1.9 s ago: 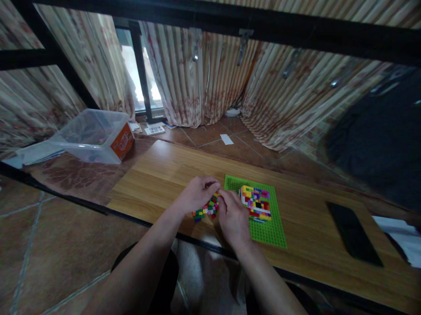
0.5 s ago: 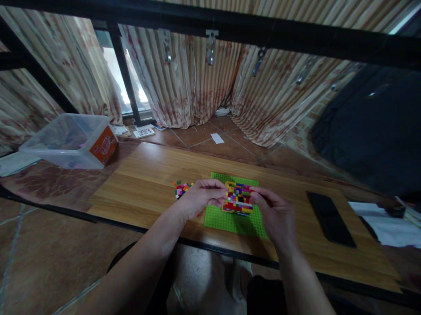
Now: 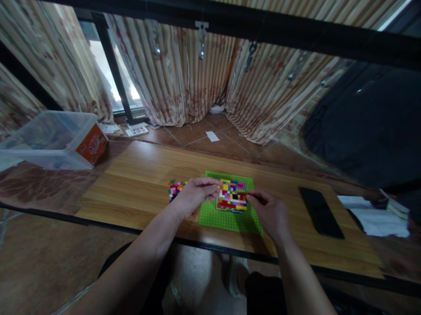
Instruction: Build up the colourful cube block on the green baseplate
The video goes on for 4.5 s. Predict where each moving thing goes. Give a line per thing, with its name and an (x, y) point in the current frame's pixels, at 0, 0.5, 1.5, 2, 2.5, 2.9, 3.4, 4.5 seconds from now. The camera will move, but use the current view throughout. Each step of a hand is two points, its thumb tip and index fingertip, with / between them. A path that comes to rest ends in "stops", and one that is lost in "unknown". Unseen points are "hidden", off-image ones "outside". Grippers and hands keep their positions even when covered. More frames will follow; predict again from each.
left hand: (222, 188)/(223, 186) (223, 189)/(222, 187) (230, 192)/(234, 192) (241, 193)/(246, 192) (239, 191)/(241, 193) (240, 192)/(242, 195) (198, 188)/(198, 186) (234, 196)/(238, 181)
right hand: (248, 195)/(246, 194) (243, 193)/(244, 190) (254, 187)/(250, 189) (249, 187)/(244, 190) (245, 187)/(242, 188) (242, 188)/(241, 187) (246, 188)/(242, 191) (243, 193)/(234, 187)

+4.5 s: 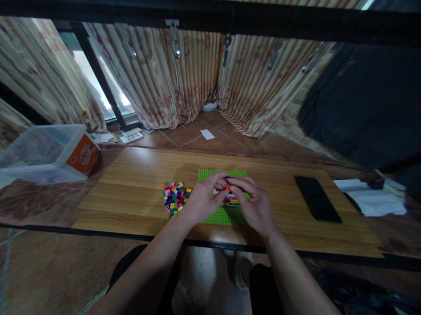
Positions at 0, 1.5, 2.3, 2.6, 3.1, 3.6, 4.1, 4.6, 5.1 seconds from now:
small orange brick: (228, 188) (236, 191) hidden hidden hidden hidden hidden hidden hidden
small yellow brick: hidden hidden hidden hidden hidden (218, 189) (222, 194) (222, 193) (244, 190)
left hand: (227, 192)/(230, 177) (216, 184)/(218, 179) (182, 193)/(192, 190) (187, 191)/(190, 194) (185, 189)/(190, 192) (221, 186)/(219, 188) (227, 188)/(225, 192) (228, 185)/(224, 193) (217, 185)/(215, 191)
right hand: (234, 188)/(226, 183) (237, 190)/(240, 187) (243, 184)/(245, 184) (242, 184)/(243, 185) (245, 183)/(246, 184) (233, 190)/(231, 185) (227, 195)/(224, 192) (223, 196)/(220, 192) (247, 191)/(246, 190)

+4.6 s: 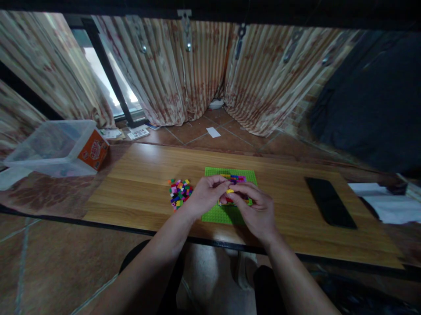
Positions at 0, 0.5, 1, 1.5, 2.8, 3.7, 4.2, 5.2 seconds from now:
small yellow brick: (230, 192) (253, 190) (245, 191) (244, 191) (244, 192) (244, 192) hidden hidden
left hand: (236, 183)/(232, 192) (224, 183)/(222, 190) (224, 187)/(225, 191) (223, 187)/(225, 191) (196, 199)/(202, 200) (199, 193)/(201, 197) (230, 185)/(228, 184) (222, 179)/(222, 180)
right hand: (230, 195)/(228, 190) (256, 191)/(255, 189) (245, 193)/(247, 191) (245, 192)/(249, 190) (249, 186)/(250, 187) (250, 186)/(250, 186) (241, 189)/(236, 185) (241, 187)/(239, 186)

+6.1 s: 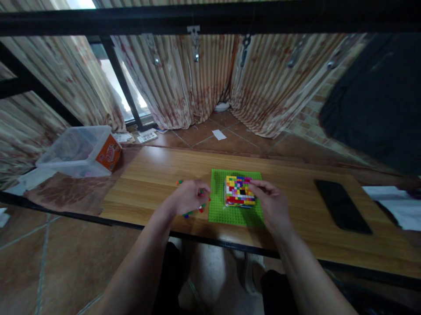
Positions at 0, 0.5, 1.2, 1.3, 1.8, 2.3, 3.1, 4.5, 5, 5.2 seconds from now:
small pinkish-red brick: hidden hidden (233, 192) (234, 192) (248, 186) (245, 191) hidden hidden hidden hidden
left hand: (206, 198)/(210, 198) (210, 197)/(213, 201) (237, 187)/(234, 197) (239, 187)/(235, 198) (228, 184)/(227, 191) (252, 208)/(256, 201) (252, 214)/(252, 192) (201, 202)/(209, 204) (208, 195)/(210, 199) (220, 194)/(221, 198)
right hand: (250, 185)/(251, 183) (254, 183)/(253, 182) (234, 197)/(231, 191) (235, 196)/(231, 191) (252, 189)/(247, 187) (250, 190)/(246, 190) (248, 186)/(249, 184) (254, 184)/(254, 185) (257, 184)/(254, 183) (240, 194)/(236, 188)

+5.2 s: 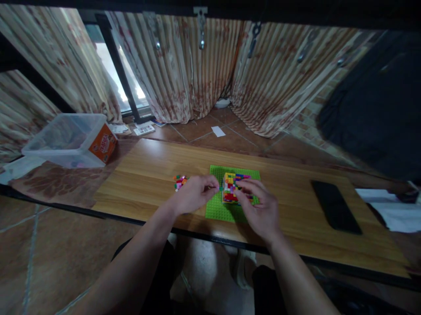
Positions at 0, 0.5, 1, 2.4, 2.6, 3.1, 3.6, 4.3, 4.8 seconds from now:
small light pink brick: hidden (232, 191) (229, 187) (224, 185) (225, 184) (226, 184) (236, 185) hidden hidden
left hand: (218, 191)/(218, 194) (235, 190)/(235, 192) (230, 190)/(228, 190) (223, 185)/(229, 187) (223, 185)/(230, 187) (224, 185)/(231, 183) (234, 186)/(239, 184) (238, 184)/(241, 179) (238, 184)/(237, 178)
right hand: (238, 191)/(234, 186) (236, 192)/(234, 189) (260, 185)/(256, 181) (246, 186)/(242, 183) (246, 185)/(242, 184) (245, 181)/(246, 177) (248, 181)/(247, 177) (250, 180)/(247, 177) (242, 180)/(247, 174)

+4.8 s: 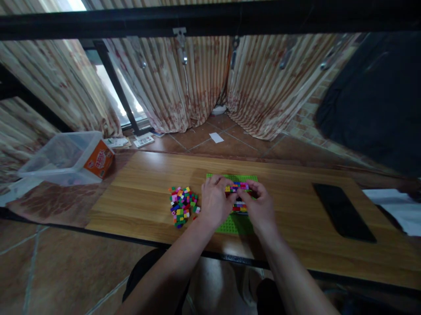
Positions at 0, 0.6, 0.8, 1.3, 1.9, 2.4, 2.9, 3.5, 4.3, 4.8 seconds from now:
small white brick: hidden hidden (197, 211) (209, 203) (227, 191) (230, 193) (218, 187) (221, 195) (224, 194) (229, 194)
left hand: (235, 193)/(233, 186) (204, 192)/(214, 186) (193, 204)/(201, 204) (199, 208)/(201, 209) (230, 198)/(226, 194) (235, 198)/(232, 197) (220, 189)/(218, 191) (223, 197)/(224, 197) (225, 200)/(227, 192) (232, 199)/(236, 193)
right hand: (239, 188)/(244, 182) (238, 188)/(243, 181) (246, 185)/(247, 182) (247, 184)/(248, 181) (230, 196)/(226, 193) (233, 197)/(228, 196) (244, 192)/(242, 192) (236, 193)/(234, 194) (237, 194)/(234, 189) (235, 196)/(230, 196)

